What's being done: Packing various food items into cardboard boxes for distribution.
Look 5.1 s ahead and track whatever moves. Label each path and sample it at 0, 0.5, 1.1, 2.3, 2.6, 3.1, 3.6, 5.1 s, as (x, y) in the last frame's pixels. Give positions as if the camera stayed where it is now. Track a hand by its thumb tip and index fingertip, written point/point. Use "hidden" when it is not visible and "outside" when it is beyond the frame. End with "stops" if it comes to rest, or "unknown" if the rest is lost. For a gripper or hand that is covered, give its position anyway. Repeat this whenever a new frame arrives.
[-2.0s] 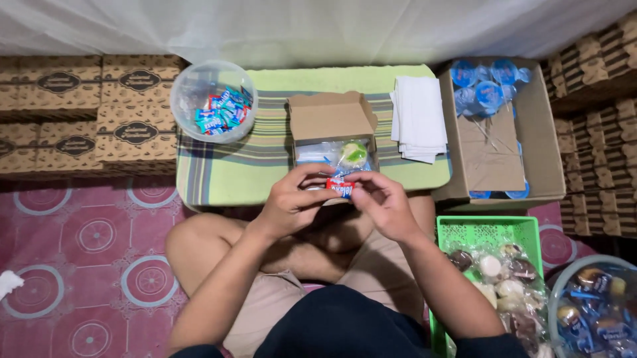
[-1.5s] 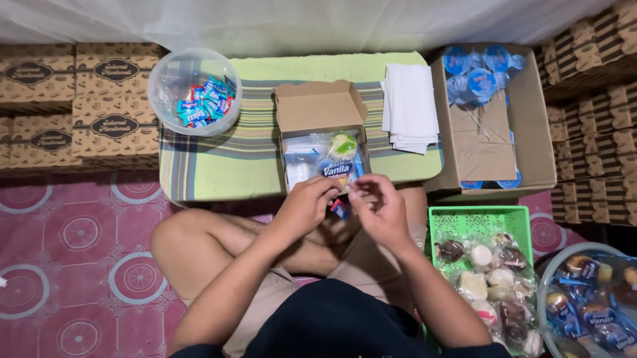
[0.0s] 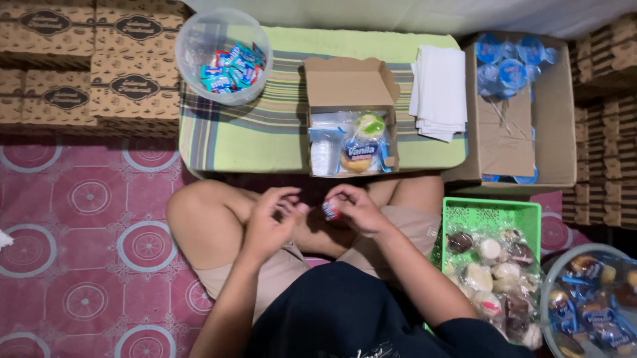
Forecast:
patterned cardboard snack box: (351, 129) (351, 129) (351, 129) (345, 124) (346, 124) (353, 142) (354, 147) (349, 139)
red and blue wrapped candy: (330, 211) (340, 201) (361, 157) (354, 155) (354, 155) (354, 155) hidden hidden
left hand: (304, 209)/(299, 192) (344, 209)/(349, 196) (353, 163)/(348, 146) (305, 91)/(305, 95) (309, 95)/(304, 97) (297, 127)/(310, 109) (330, 175)/(317, 117) (337, 174)/(323, 155)
right hand: (331, 200)/(327, 194) (345, 209)/(346, 199) (371, 162)/(374, 161) (384, 88)/(378, 89) (385, 89)/(380, 91) (392, 132)/(389, 106) (394, 137)/(393, 116) (381, 173)/(386, 153)

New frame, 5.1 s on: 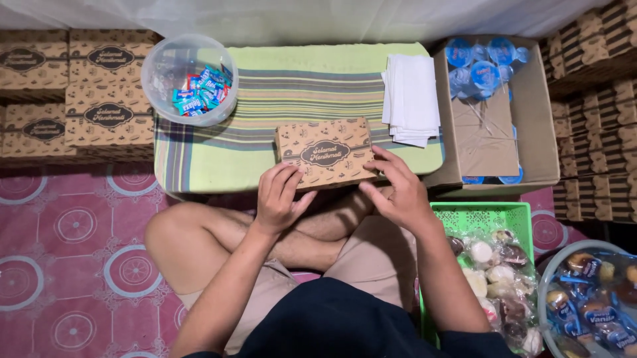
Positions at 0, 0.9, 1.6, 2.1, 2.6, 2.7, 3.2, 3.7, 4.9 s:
left hand: (319, 187)/(303, 170) (316, 189)/(300, 167) (316, 198)/(278, 164) (313, 198)/(285, 170) (301, 180)/(286, 173) (297, 175)/(286, 173) (291, 165)/(275, 159) (290, 173)/(275, 163) (280, 182)/(271, 166)
right hand: (362, 185)/(366, 165) (375, 181)/(376, 164) (373, 177)/(378, 165) (369, 180)/(379, 159) (366, 184)/(373, 164) (366, 184)/(373, 164) (368, 184)/(374, 164) (368, 184)/(374, 164) (371, 182)/(378, 160)

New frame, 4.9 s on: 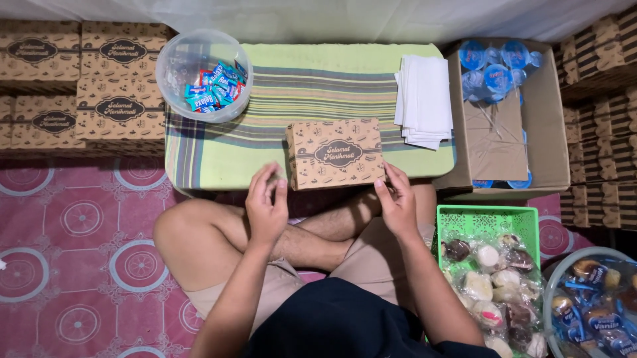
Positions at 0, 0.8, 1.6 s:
patterned cardboard snack box: (336, 154) (336, 156) (327, 165)
left hand: (286, 180)/(277, 164) (307, 180)/(276, 147) (298, 169)/(276, 139)
right hand: (378, 182)/(384, 160) (389, 173)/(402, 149) (356, 172)/(370, 131)

